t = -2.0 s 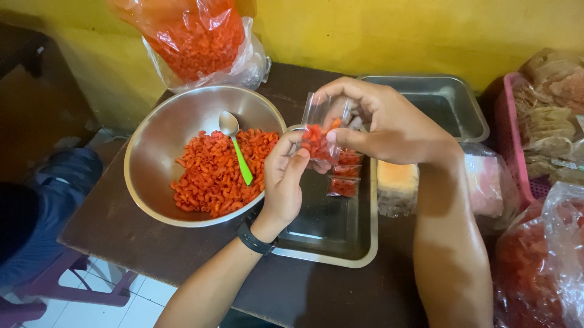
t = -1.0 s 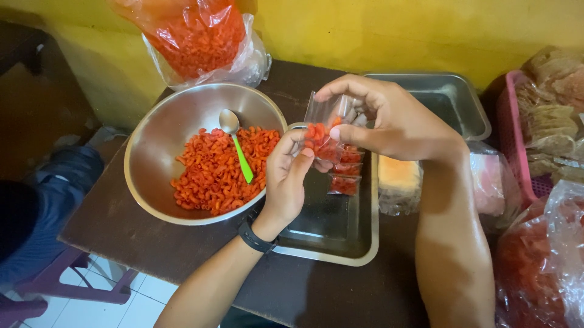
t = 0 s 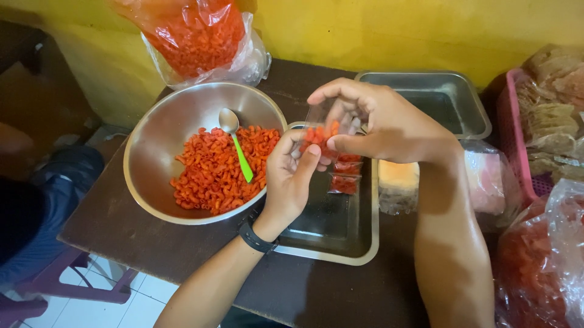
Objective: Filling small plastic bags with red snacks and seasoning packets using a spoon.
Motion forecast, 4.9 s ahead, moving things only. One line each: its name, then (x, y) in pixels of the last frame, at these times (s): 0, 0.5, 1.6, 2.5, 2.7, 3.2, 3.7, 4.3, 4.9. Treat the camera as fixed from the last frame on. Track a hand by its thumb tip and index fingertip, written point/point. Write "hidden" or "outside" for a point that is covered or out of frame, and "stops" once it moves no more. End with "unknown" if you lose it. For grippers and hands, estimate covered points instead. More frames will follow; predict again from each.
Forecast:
small clear bag of red snacks: (324, 132) (325, 134) (319, 144) (315, 147) (318, 145) (320, 146) (329, 151) (354, 122) (337, 151)
left hand: (316, 147)/(320, 138) (312, 143)/(319, 146) (311, 143)/(319, 138) (320, 149)/(316, 145) (323, 149)/(318, 144) (319, 149)/(317, 128) (323, 151)/(321, 145) (285, 152)/(287, 124) (328, 167)/(317, 124)
right hand: (330, 141)/(310, 106) (325, 145)/(303, 115) (325, 144)/(307, 117) (324, 134)/(317, 128) (326, 134)/(329, 137) (331, 130)/(338, 130) (319, 152)/(322, 149) (376, 106)/(369, 111) (343, 135)/(347, 141)

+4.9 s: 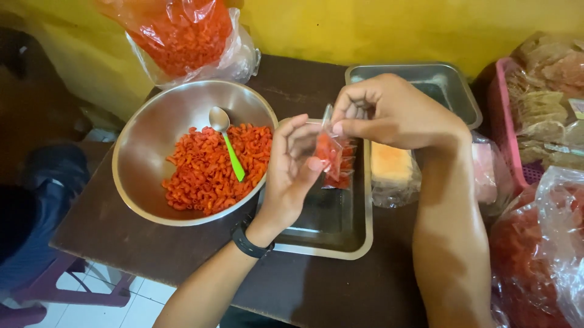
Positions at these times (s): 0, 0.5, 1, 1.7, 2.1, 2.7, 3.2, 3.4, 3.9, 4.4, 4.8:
small clear bag of red snacks: (328, 146) (318, 139) (359, 104) (352, 106) (362, 103) (341, 135) (360, 124) (357, 168) (349, 144) (361, 126) (364, 79)
left hand: (318, 163)/(307, 119) (313, 150)/(303, 125) (277, 151)/(297, 127) (282, 151)/(296, 123) (286, 151)/(299, 124) (298, 156)/(306, 125) (286, 164)/(307, 125) (282, 165)/(306, 127) (279, 152)/(302, 111) (394, 132)/(386, 125) (358, 69)/(362, 69)
right hand: (334, 129)/(337, 135) (330, 124)/(332, 131) (346, 104)/(350, 112) (363, 101)/(368, 102) (365, 109)/(361, 110) (360, 120)/(360, 121) (359, 121)/(356, 123) (356, 149)/(358, 146) (372, 132)/(377, 132) (387, 125)/(389, 126) (367, 82)/(367, 69)

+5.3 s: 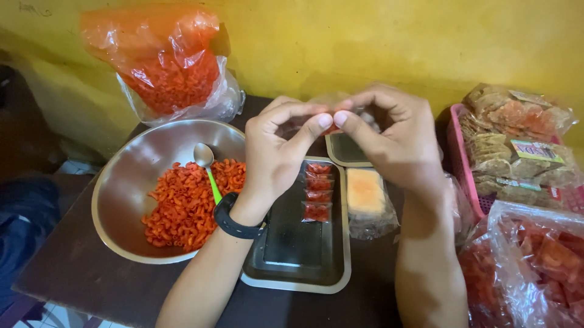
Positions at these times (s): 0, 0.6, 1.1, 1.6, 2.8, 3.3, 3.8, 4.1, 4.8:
small clear bag of red snacks: (330, 116) (327, 97) (312, 90) (318, 106) (311, 112) (312, 110) (316, 110) (313, 111) (317, 115)
left hand: (328, 117)/(326, 111) (311, 107)/(313, 97) (302, 106)/(277, 66) (301, 106)/(303, 91) (309, 115)/(310, 106) (315, 126)/(308, 100) (313, 127)/(304, 106) (311, 124)/(302, 114) (310, 118)/(308, 116)
right hand: (335, 115)/(338, 112) (342, 95)/(336, 104) (328, 99)/(335, 92) (335, 96)/(337, 94) (326, 103)/(319, 103) (312, 129)/(313, 127) (316, 127)/(313, 118) (318, 127)/(313, 122) (335, 101)/(331, 113)

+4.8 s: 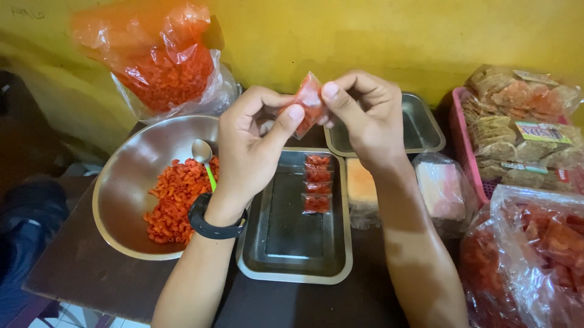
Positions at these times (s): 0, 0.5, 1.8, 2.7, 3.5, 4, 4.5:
small clear bag of red snacks: (308, 104) (307, 115) (286, 101) (296, 103) (306, 116) (314, 109) (322, 108)
left hand: (299, 108)/(298, 105) (301, 109)/(306, 107) (268, 92)/(282, 110) (277, 95)/(293, 93) (285, 104)/(297, 127) (269, 110)/(319, 109) (319, 121)/(315, 119)
right hand: (325, 89)/(322, 102) (324, 84)/(305, 99) (300, 111)/(295, 124) (319, 94)/(313, 117) (348, 84)/(334, 116) (321, 116)/(324, 103) (332, 109)/(331, 105)

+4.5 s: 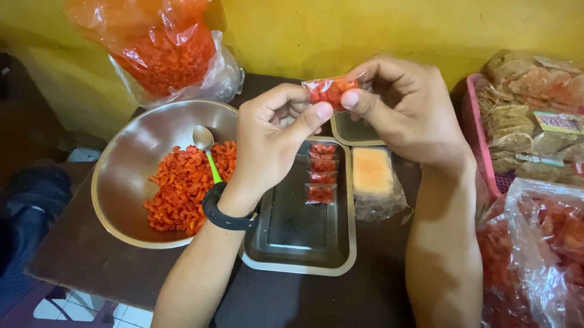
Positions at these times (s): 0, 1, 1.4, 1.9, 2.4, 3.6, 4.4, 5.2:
small clear bag of red snacks: (330, 93) (329, 117) (326, 129) hidden hidden (313, 204) (313, 200) (318, 198)
left hand: (327, 107)/(322, 105) (303, 96)/(303, 109) (315, 106)/(306, 117) (388, 187)/(400, 181) (341, 137)/(331, 129) (330, 136)/(312, 140) (328, 145)/(313, 143) (328, 146)/(314, 146)
right hand: (341, 94)/(340, 90) (340, 98)/(345, 101) (326, 129)/(324, 130) (302, 207)/(309, 203) (302, 204)/(307, 199) (311, 201)/(314, 198) (318, 196)/(316, 194) (325, 197)/(305, 165)

